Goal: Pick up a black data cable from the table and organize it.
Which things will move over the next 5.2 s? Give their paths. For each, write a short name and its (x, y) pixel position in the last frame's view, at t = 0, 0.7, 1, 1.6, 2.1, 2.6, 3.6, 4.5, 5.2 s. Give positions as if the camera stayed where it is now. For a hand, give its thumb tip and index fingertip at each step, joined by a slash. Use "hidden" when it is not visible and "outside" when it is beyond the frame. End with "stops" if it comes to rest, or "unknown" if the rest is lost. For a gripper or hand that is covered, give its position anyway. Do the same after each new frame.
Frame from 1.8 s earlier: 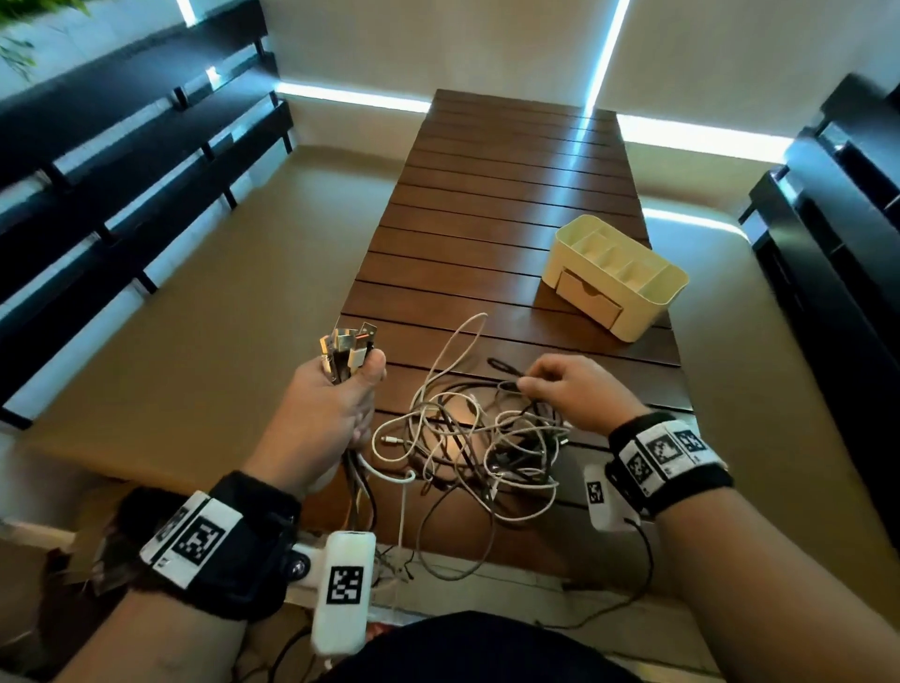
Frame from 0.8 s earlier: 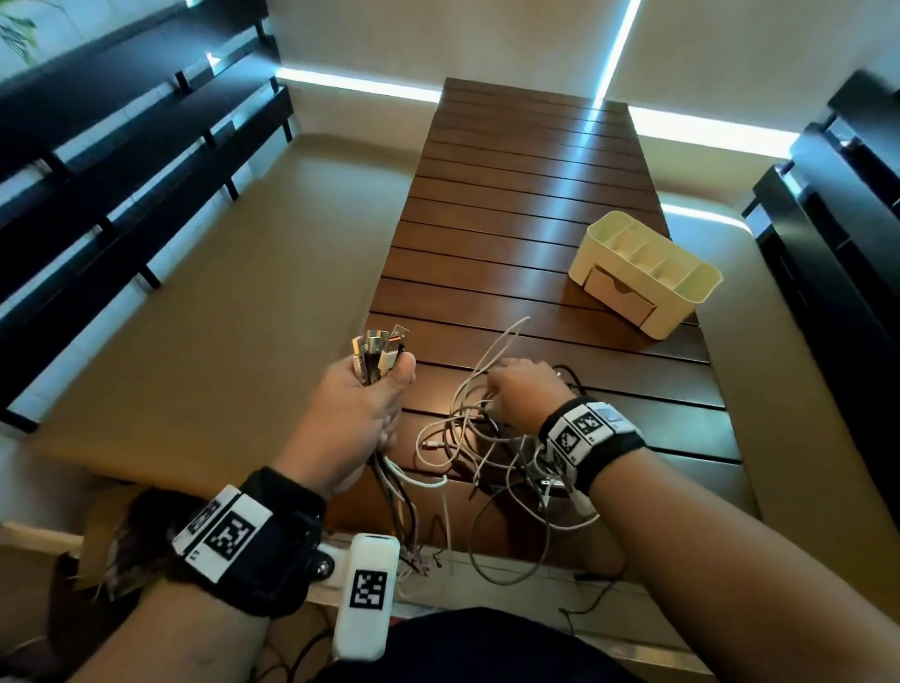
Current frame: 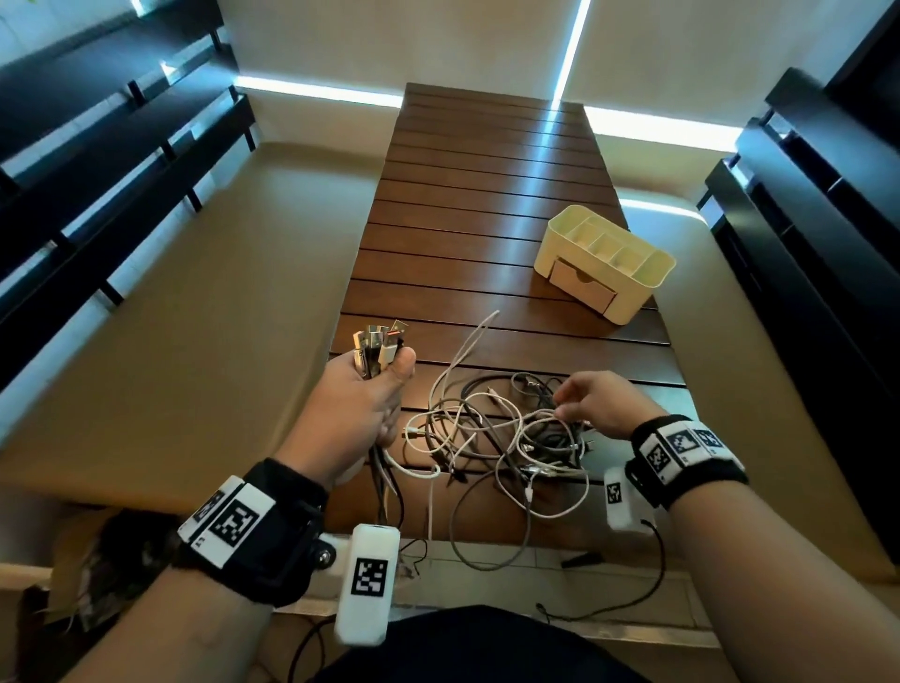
bundle of data cables: (377, 358) (423, 343) (441, 341) (475, 323) (498, 321) (491, 312) (447, 308) (485, 336) (393, 321)
black data cable: (523, 401) (585, 376) (567, 379) (522, 385) (546, 397) (532, 384) (502, 411) (502, 410) (508, 295)
left hand: (412, 349)/(408, 374) (461, 329)/(451, 354) (479, 330)/(457, 363) (503, 316)/(518, 326) (537, 331)/(538, 318) (522, 321)/(524, 328) (486, 308)/(495, 319) (531, 352)/(519, 367) (437, 312)/(429, 331)
right hand: (555, 415)/(554, 404) (590, 349)/(590, 341) (571, 365)/(563, 337) (533, 407)/(516, 389) (542, 317)/(537, 303) (524, 310)/(537, 281) (511, 361)/(488, 293) (526, 338)/(515, 336) (580, 263)/(587, 271)

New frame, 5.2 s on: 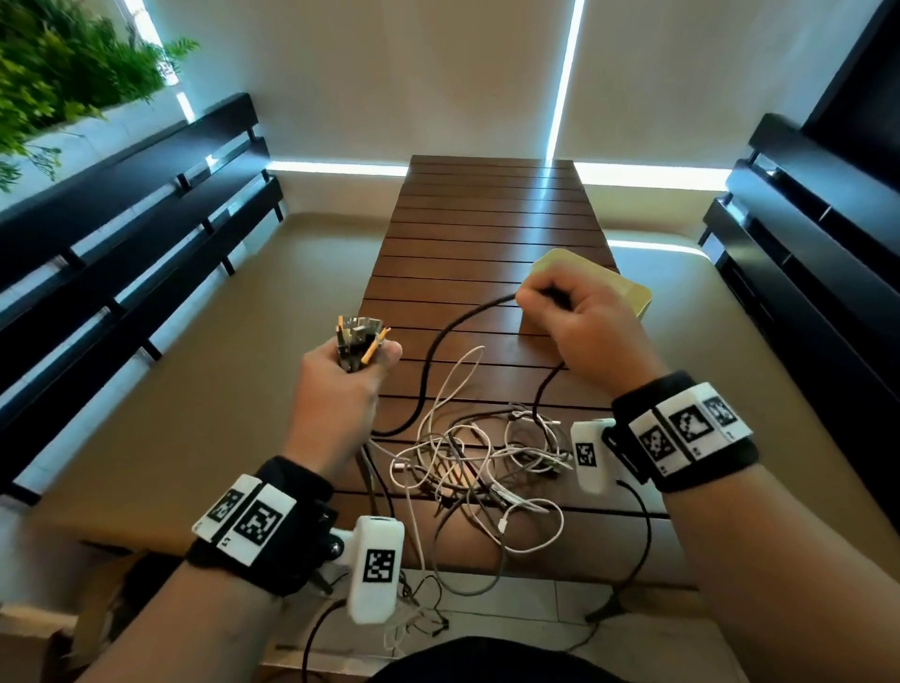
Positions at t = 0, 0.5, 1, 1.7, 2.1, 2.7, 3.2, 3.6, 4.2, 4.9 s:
bundle of data cables: (360, 349) (412, 336) (402, 370) (359, 331) (386, 309) (365, 326) (407, 341) (380, 315) (401, 334) (409, 359)
black data cable: (457, 324) (464, 346) (452, 357) (440, 304) (444, 361) (451, 346) (460, 363) (455, 330) (450, 342) (460, 339)
left hand: (397, 341)/(392, 358) (444, 340)/(445, 345) (426, 384)/(421, 396) (389, 334)/(395, 344) (420, 310)/(425, 307) (414, 316)/(400, 360) (446, 345)/(437, 343) (430, 307)/(408, 354) (432, 336)/(431, 346) (437, 369)/(424, 387)
right hand: (519, 294)/(522, 301) (474, 353)/(469, 353) (468, 351)/(467, 356) (500, 320)/(494, 332) (475, 350)/(475, 357) (488, 354)/(485, 369) (469, 359)/(470, 359) (474, 348)/(475, 355) (451, 346)/(448, 344) (464, 342)/(462, 343)

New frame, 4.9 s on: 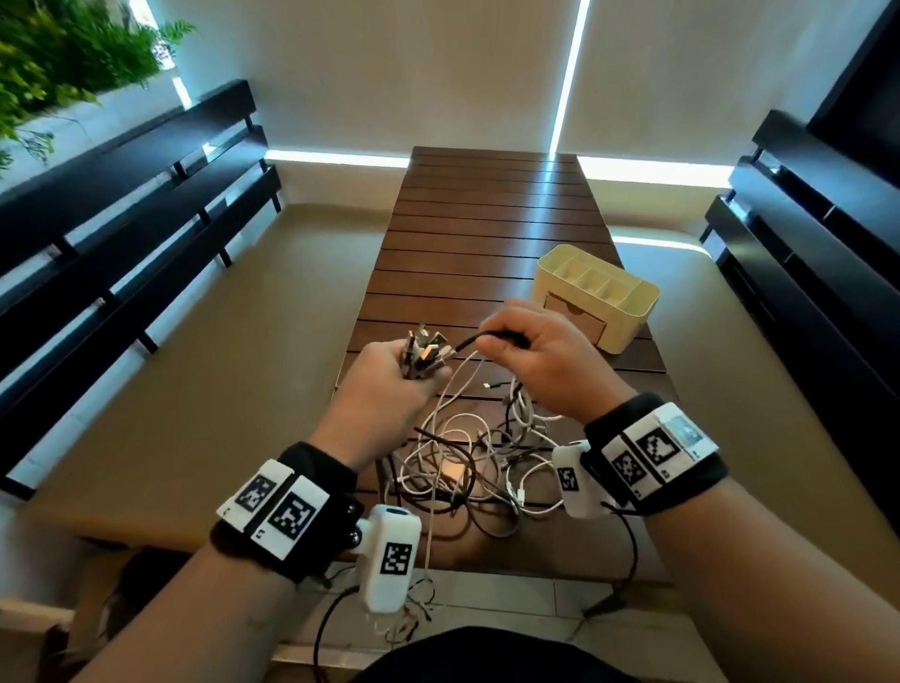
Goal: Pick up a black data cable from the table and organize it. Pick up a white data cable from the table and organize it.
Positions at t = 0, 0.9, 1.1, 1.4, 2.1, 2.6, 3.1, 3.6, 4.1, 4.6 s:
bundle of data cables: (423, 358) (416, 336) (414, 350) (390, 363) (371, 361) (379, 418) (363, 408) (397, 413) (399, 418) (426, 394)
black data cable: (475, 338) (471, 374) (492, 435) (491, 536) (427, 502) hidden hidden hidden hidden hidden
white data cable: (464, 439) (464, 439) (464, 439) (464, 439) (464, 439) (464, 439) (464, 439) (487, 436) (499, 435) (547, 431)
left hand: (451, 368)/(438, 387) (451, 349)/(426, 372) (454, 355)/(435, 381) (432, 364)/(427, 387) (422, 354)/(422, 359) (420, 416)/(401, 441) (399, 406)/(378, 432) (428, 414)/(411, 434) (432, 416)/(415, 437) (460, 396)/(443, 416)
right hand: (479, 341)/(477, 342) (472, 344)/(463, 327) (469, 390)/(473, 395) (505, 541)/(517, 543) (394, 528)/(412, 545) (492, 518)/(505, 523) (541, 420)/(540, 409) (519, 492)/(522, 481) (532, 455)/(534, 453) (557, 393)/(562, 391)

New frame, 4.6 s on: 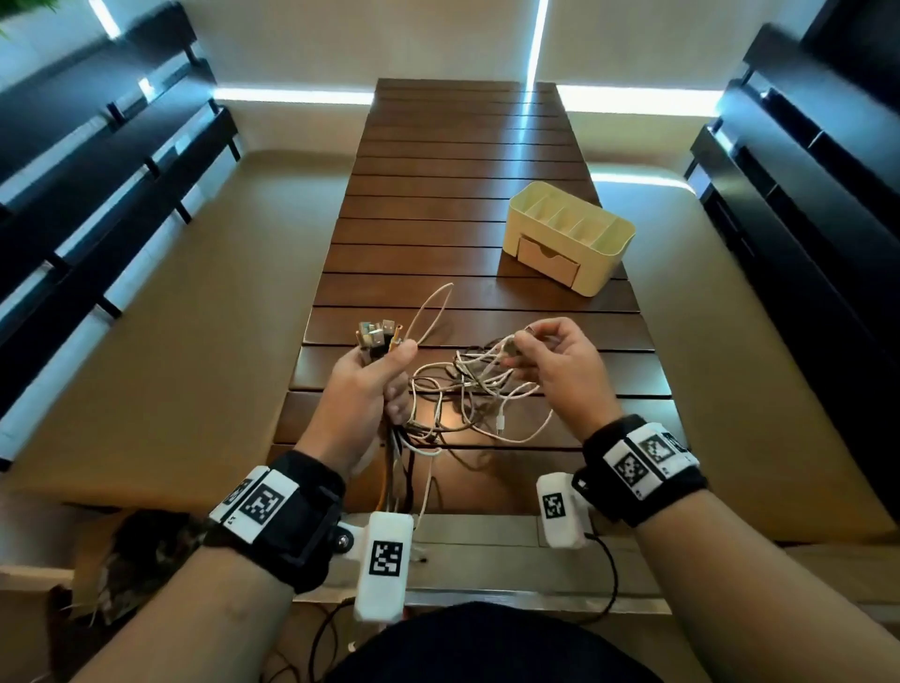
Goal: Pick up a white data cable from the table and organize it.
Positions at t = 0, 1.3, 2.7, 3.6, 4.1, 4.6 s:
bundle of data cables: (378, 344) (413, 304) (386, 299) (377, 301) (375, 309) (395, 307)
white data cable: (482, 372) (436, 348) (436, 371) (421, 342) (421, 329) (415, 327)
left hand: (415, 343)/(398, 365) (429, 311)/(439, 297) (417, 303)/(423, 305) (429, 326)/(411, 320) (416, 334)/(401, 345) (434, 346)/(418, 346)
right hand: (520, 337)/(525, 334) (443, 311)/(439, 294) (423, 372)/(430, 354) (456, 326)/(460, 335) (476, 338)/(460, 326) (438, 305)/(425, 277)

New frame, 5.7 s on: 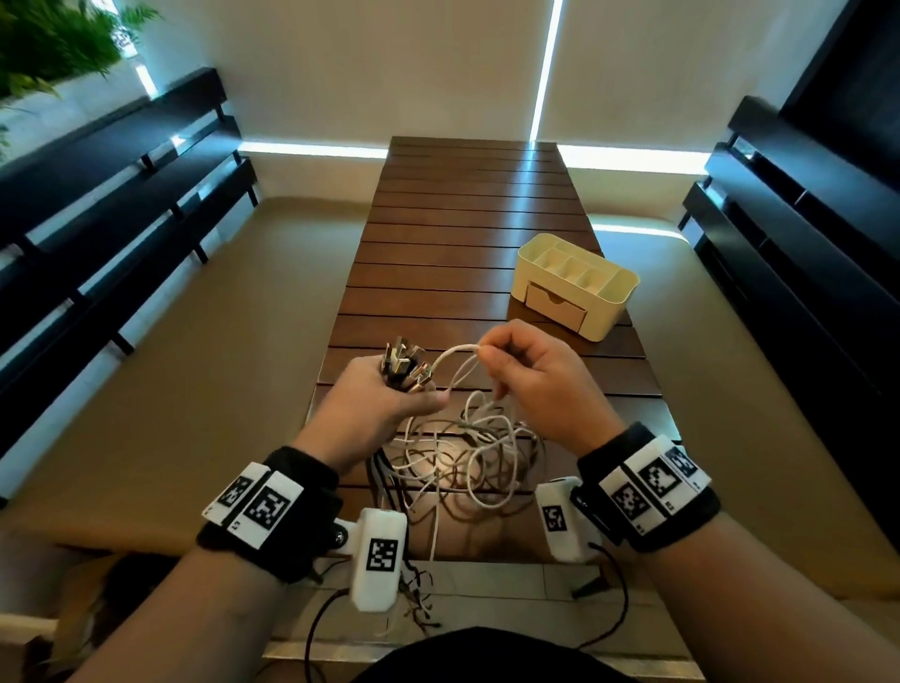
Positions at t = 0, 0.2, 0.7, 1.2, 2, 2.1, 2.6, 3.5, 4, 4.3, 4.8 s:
bundle of data cables: (402, 369) (389, 355) (395, 349) (370, 367) (409, 340) (392, 321) (366, 315) (408, 326) (348, 297) (340, 345) (376, 321)
white data cable: (458, 352) (449, 395) (438, 373) (440, 345) (447, 342) (442, 328) (431, 335) (446, 354) (436, 329) (431, 329) (418, 383)
left hand: (446, 396)/(428, 397) (439, 368)/(418, 374) (439, 360)/(419, 388) (412, 378)/(385, 395) (445, 355)/(427, 371) (434, 335)/(415, 356) (405, 327)/(390, 348) (444, 339)/(438, 340) (392, 307)/(373, 330) (375, 356)/(364, 368) (411, 327)/(406, 315)
right hand: (483, 351)/(478, 358) (478, 377)/(470, 381) (445, 369)/(443, 372) (483, 326)/(477, 325) (451, 334)/(450, 337) (458, 328)/(456, 335) (476, 315)/(469, 306) (460, 339)/(455, 341) (486, 362)/(499, 377) (488, 325)/(486, 343) (462, 363)/(460, 369)

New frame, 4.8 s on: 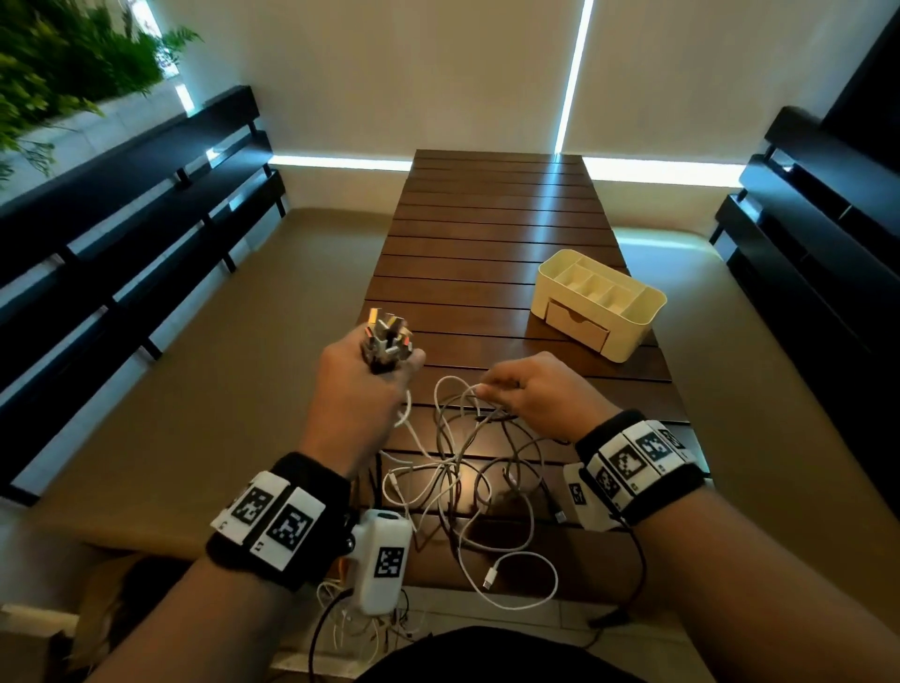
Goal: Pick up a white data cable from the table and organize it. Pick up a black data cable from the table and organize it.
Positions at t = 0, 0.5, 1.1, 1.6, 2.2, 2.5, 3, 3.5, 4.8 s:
bundle of data cables: (387, 345) (408, 350) (356, 344) (322, 340) (397, 362) (348, 334) (322, 350) (293, 323) (287, 369)
white data cable: (429, 408) (459, 368) (424, 370) (395, 375) (418, 387) (417, 365) (397, 384) (395, 360) (397, 362)
left hand: (422, 351)/(417, 339) (449, 364)/(437, 381) (402, 346)/(375, 381) (378, 341)/(361, 372) (438, 377)/(420, 382) (399, 342)/(381, 366) (368, 353)/(357, 371) (354, 322)/(340, 345) (335, 371)/(319, 391)
right hand: (475, 387)/(474, 392) (464, 395)/(466, 381) (509, 377)/(501, 365) (427, 385)/(415, 395) (438, 369)/(427, 368) (460, 384)/(459, 384) (510, 381)/(513, 351) (458, 389)/(454, 403) (502, 410)/(497, 425)

